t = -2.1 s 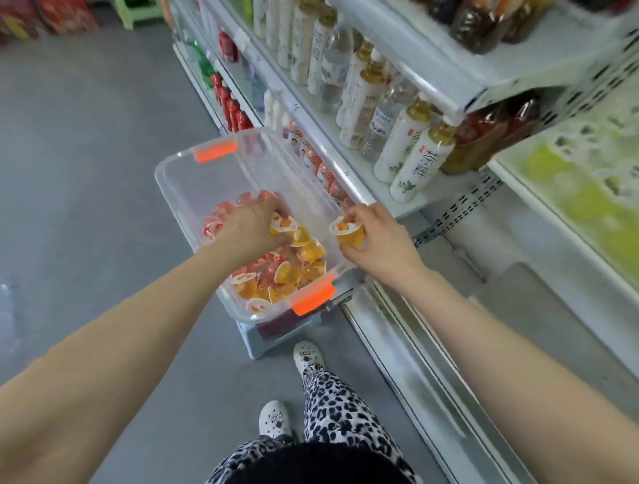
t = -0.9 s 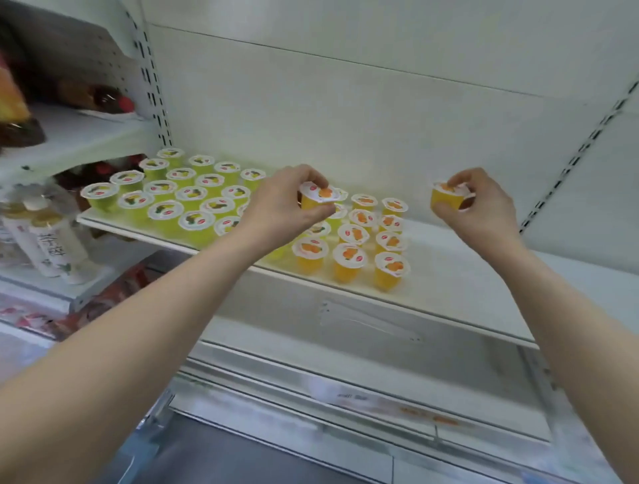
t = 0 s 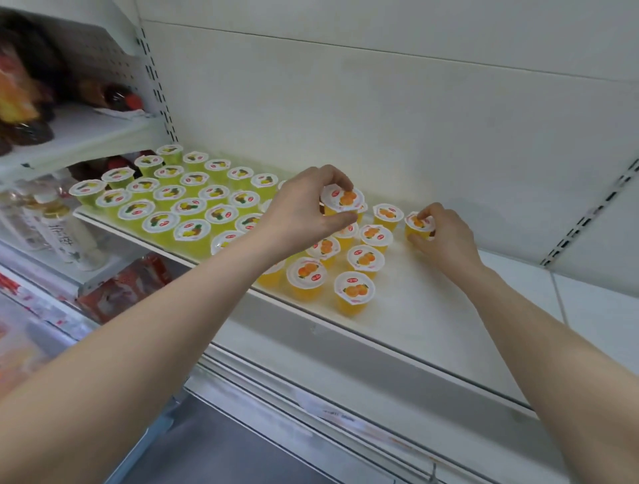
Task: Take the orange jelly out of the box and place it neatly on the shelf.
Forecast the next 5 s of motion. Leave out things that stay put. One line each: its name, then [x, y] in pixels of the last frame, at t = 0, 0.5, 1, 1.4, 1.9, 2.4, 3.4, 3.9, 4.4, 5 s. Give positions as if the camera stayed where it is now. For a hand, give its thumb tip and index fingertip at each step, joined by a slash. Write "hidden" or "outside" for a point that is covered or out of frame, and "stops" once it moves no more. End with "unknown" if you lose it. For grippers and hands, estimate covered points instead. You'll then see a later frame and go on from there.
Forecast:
orange jelly cup: [341, 201] [423, 249] [411, 251] stops
left hand: [356, 215]/[350, 190] [430, 258]/[427, 235] [418, 269]/[411, 241] [347, 211]/[338, 197] [1, 235]/[6, 229] outside outside outside outside outside
right hand: [410, 236]/[420, 222] [462, 225]/[467, 201] [461, 216]/[467, 193] [388, 193]/[392, 167] [87, 213]/[98, 187] outside outside outside outside [18, 338]/[50, 308]

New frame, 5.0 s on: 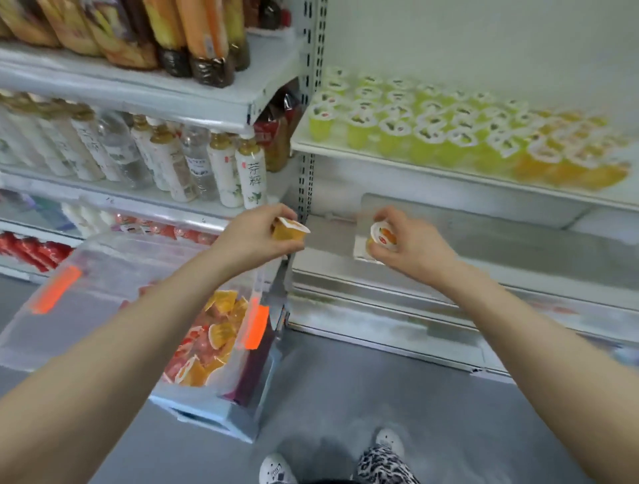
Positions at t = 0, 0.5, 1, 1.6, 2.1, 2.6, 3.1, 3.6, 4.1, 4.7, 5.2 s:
orange jelly cup: [382, 237] outside outside outside stops
orange jelly cup: [290, 231] [552, 162] [638, 121] [618, 116] outside outside outside stops
orange jelly cup: hidden hidden hidden hidden hidden hidden hidden hidden hidden [221, 301] [198, 298]
left hand: [304, 246]/[297, 221] [572, 180]/[560, 154] outside outside/[629, 99] outside outside outside [472, 208]/[447, 185] [220, 352]/[201, 338] [159, 346]/[148, 343] [145, 347]/[134, 328]
right hand: [371, 246]/[375, 221] [638, 193]/[637, 170] outside [636, 158]/outside outside outside outside [535, 177]/[514, 148] [297, 286]/[275, 264] [221, 286]/[202, 300] [209, 284]/[181, 290]

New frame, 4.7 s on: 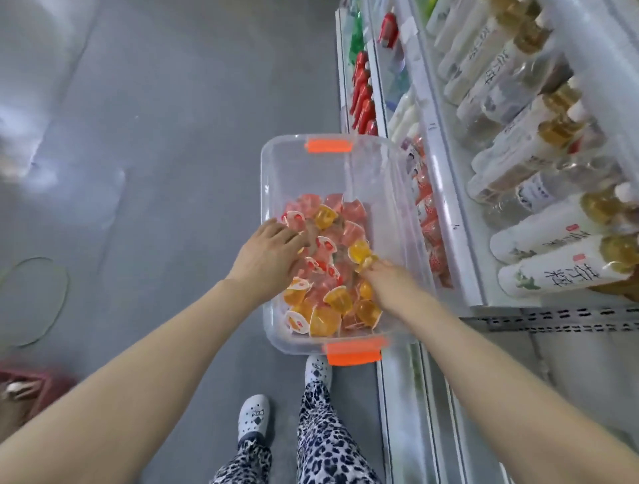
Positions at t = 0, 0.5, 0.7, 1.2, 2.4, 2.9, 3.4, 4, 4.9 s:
orange jelly cup: [366, 289] [360, 267] [364, 264] [368, 262] hidden hidden hidden hidden hidden
left hand: [301, 260]/[302, 248] [299, 244]/[314, 224] [293, 248]/[306, 222] [299, 244]/[317, 214] unknown
right hand: [382, 283]/[361, 268] [380, 269]/[363, 245] [382, 269]/[364, 242] [380, 268]/[372, 240] unknown

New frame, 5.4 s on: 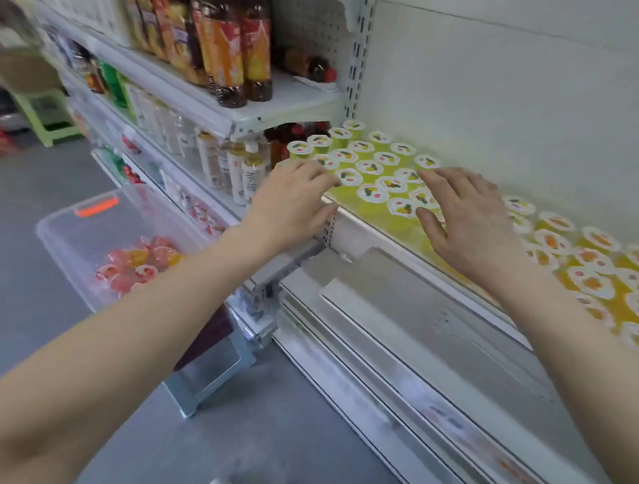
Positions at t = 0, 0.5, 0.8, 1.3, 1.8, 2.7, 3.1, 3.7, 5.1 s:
orange jelly cup: hidden hidden [154, 245] [163, 262] [167, 255] [161, 254] [183, 232] [426, 243] outside
orange jelly cup: [138, 256] [138, 256] [138, 256] [138, 256] [134, 257] [127, 258] [126, 237] [350, 213] outside
left hand: [335, 205]/[331, 185] [105, 263]/[108, 252] [94, 281]/[97, 269] [94, 279]/[97, 272] [117, 252]/[123, 239] [125, 265]/[121, 250] [129, 246]/[121, 225] [358, 231]/[360, 209] outside
right hand: [423, 208]/[425, 174] [205, 255]/[203, 234] [174, 243]/[163, 230] [164, 253]/[160, 250] [174, 262]/[154, 263] [168, 253]/[153, 241] [181, 242]/[185, 226] [410, 256]/[426, 236] outside

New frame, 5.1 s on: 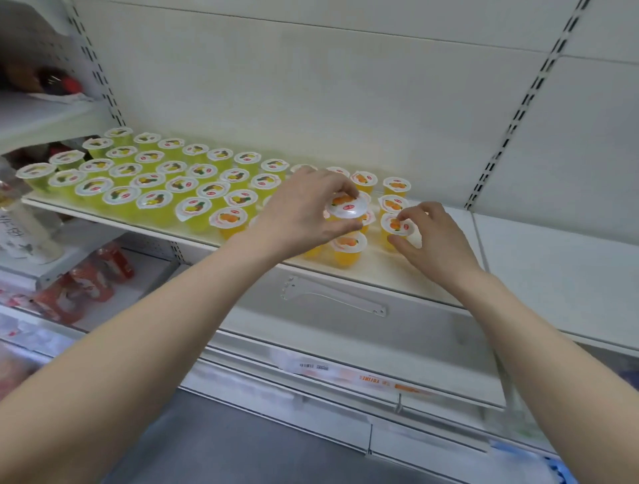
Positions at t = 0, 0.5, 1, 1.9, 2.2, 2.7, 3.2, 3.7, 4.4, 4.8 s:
orange jelly cup: [346, 207] [399, 253] [383, 258] stops
orange jelly cup: outside outside outside outside outside outside outside outside outside [3, 237]
left hand: [361, 224]/[355, 195] [410, 270]/[399, 243] [388, 244]/[373, 227] outside outside outside outside outside outside outside
right hand: [392, 238]/[398, 223] [430, 232]/[430, 212] [411, 205]/[411, 184] outside outside outside outside outside outside outside/[14, 224]

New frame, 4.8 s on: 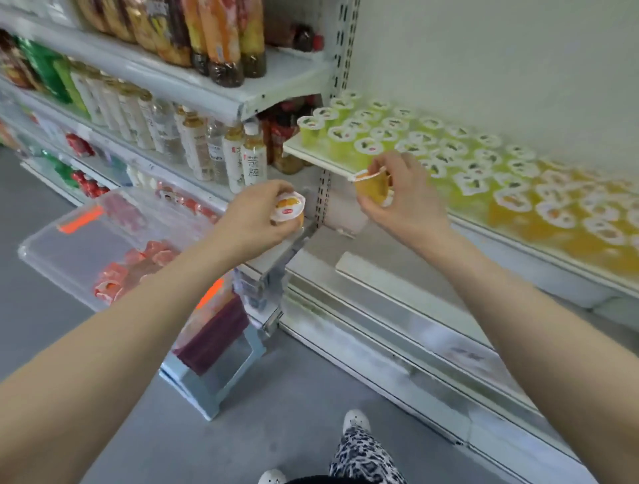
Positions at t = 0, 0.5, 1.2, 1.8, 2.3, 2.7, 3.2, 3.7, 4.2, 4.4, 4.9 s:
orange jelly cup: [372, 185] outside outside outside outside outside hidden hidden hidden hidden hidden
orange jelly cup: [288, 209] [573, 181] outside outside outside outside hidden hidden hidden hidden hidden
left hand: [298, 221]/[291, 193] [583, 199]/[575, 166] outside outside outside outside outside/[635, 143] [363, 195]/[346, 168] [157, 277]/[153, 263] [132, 294]/[125, 281] [123, 302]/[115, 294]
right hand: [363, 194]/[371, 174] outside outside outside outside outside outside [423, 193]/[415, 162] [231, 251]/[223, 230] [205, 252]/[190, 237] [165, 316]/[138, 318]

